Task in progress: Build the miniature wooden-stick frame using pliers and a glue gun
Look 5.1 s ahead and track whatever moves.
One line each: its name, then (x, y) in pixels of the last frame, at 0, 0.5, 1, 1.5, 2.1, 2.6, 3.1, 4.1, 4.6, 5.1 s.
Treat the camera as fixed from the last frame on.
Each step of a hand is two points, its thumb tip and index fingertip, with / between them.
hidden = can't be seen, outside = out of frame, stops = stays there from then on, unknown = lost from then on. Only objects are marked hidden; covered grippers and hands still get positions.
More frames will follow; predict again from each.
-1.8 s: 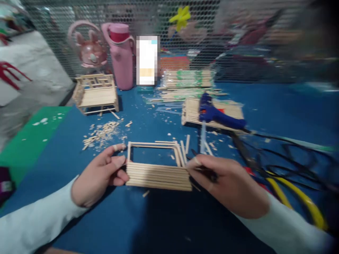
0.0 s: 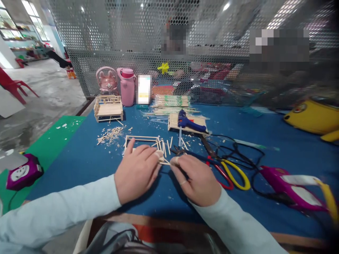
wooden stick slat: (165, 163) (171, 166) (171, 177) (209, 194) (167, 143) (171, 153) (169, 159) (181, 191) (170, 177) (154, 145)
blue-handled cutting pliers: (181, 152) (181, 152) (187, 158) (202, 154) (232, 146) (188, 174) (189, 173) (210, 168) (191, 155) hidden
left hand: (157, 163)/(160, 157) (170, 171)/(165, 178) (171, 178)/(166, 188) (196, 193)/(194, 205) (169, 150)/(168, 166) (169, 155)/(163, 171) (180, 167)/(176, 178) (181, 190)/(189, 205) (167, 177)/(176, 161) (132, 142)/(126, 145)
right hand: (173, 165)/(171, 168) (174, 170)/(171, 173) (195, 177)/(197, 181) unknown

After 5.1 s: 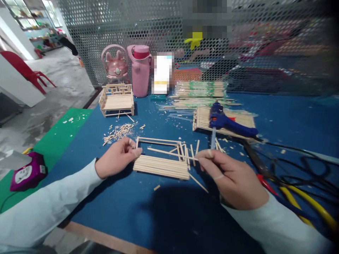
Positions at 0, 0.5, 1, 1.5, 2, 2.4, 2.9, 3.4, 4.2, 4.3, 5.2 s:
wooden-stick frame with half-slatted top: (161, 160) (170, 169) stops
wooden stick slat: (173, 154) (172, 162) (169, 165) (169, 167) (169, 165) (167, 165) (166, 165) hidden hidden hidden (140, 140)
left hand: (143, 149)/(136, 152) (147, 152)/(143, 149) (149, 155)/(144, 150) (150, 158)/(144, 150) (152, 158)/(144, 149) (148, 154)/(143, 149) (144, 159)/(140, 145) (174, 188)/(179, 177) (174, 188)/(178, 177) (177, 189)/(178, 178) (143, 148)/(143, 147)
right hand: (200, 159)/(195, 162) (199, 163)/(193, 169) (194, 166)/(190, 171) (196, 190)/(191, 167) (194, 191)/(186, 163) (194, 186)/(186, 164) (193, 185)/(186, 167) (192, 193)/(187, 159) (245, 134)/(234, 121) (242, 133)/(232, 120) unknown

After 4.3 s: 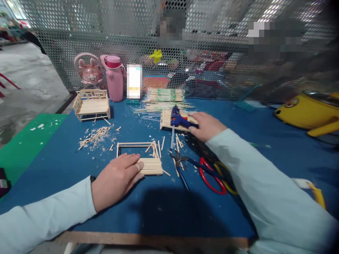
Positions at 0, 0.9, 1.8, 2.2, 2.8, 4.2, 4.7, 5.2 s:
wooden stick slat: hidden (114, 139) (116, 146) (117, 146) (110, 136) (119, 141) (140, 160) (148, 157)
blue hot glue gun: (182, 120) hidden (193, 153) (193, 153) (203, 145) (167, 138) (181, 114) (186, 118)
left hand: (143, 174)/(146, 166) (116, 145)/(117, 144) (116, 149)/(118, 150) (115, 150)/(119, 149) (108, 142)/(110, 138) (110, 146)/(109, 139) (125, 161)/(135, 162) (133, 152)/(140, 144)

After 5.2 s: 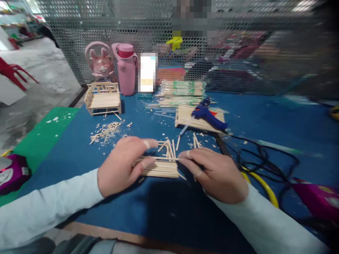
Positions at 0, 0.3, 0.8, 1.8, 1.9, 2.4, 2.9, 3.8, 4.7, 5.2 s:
wooden-stick frame with half-slatted top: (156, 162) (156, 162) (156, 162) (156, 162) (156, 162) (156, 162) (152, 162) (152, 161) (148, 159) (148, 159)
wooden stick slat: (162, 159) (152, 156) (151, 158) (152, 159) (152, 159) (152, 159) (153, 160) (152, 159) hidden hidden
blue-handled cutting pliers: (202, 171) (202, 171) (202, 171) (202, 171) (202, 171) (202, 171) (202, 171) (202, 171) (202, 171) (208, 161)
left hand: (146, 154)/(154, 145) (122, 142)/(123, 138) (123, 148)/(126, 143) (118, 156)/(131, 158) (118, 156)/(131, 158) (118, 165)/(121, 149) (130, 175)/(128, 164) (130, 171)/(129, 159) (173, 221)/(166, 166) (156, 132)/(148, 97)
right hand: (181, 157)/(177, 162) (173, 156)/(172, 161) (172, 155)/(172, 161) (178, 176)/(175, 155) (173, 176)/(171, 156) (173, 172)/(174, 152) (176, 176)/(173, 160) (174, 175)/(170, 162) (215, 190)/(216, 170) (193, 177)/(196, 175)

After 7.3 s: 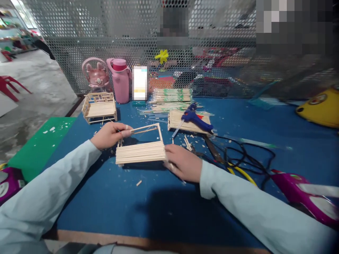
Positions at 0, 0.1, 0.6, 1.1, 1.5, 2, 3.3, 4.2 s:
wooden-stick frame with half-slatted top: (140, 147) (137, 144) (140, 144) (128, 122) (138, 128) (144, 134) (150, 164) (150, 164)
left hand: (132, 133)/(134, 134) (131, 131)/(133, 133) (132, 131)/(133, 133) (118, 113)/(120, 117) (128, 120)/(129, 123) (132, 126)/(133, 128) (129, 147)/(128, 136) (123, 150)/(125, 142)
right hand: (164, 163)/(161, 163) (169, 164)/(164, 161) (159, 160)/(148, 148) (190, 159)/(185, 163) (158, 156)/(150, 153) (137, 222)/(127, 186) (194, 163)/(181, 153) (161, 108)/(161, 104)

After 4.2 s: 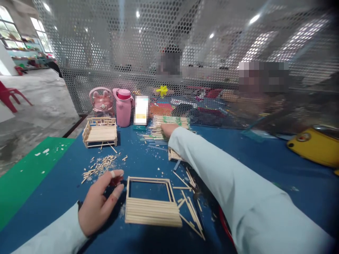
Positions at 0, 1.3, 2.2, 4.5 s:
chopstick packet with green-printed wrapper: hidden (153, 207) (209, 226) (118, 167)
left hand: (121, 185)/(123, 174) (134, 157)/(148, 156) (181, 247)/outside (126, 187)/(125, 200)
right hand: (160, 134)/(160, 130) (160, 233)/(159, 249) (223, 166)/(214, 205) unknown

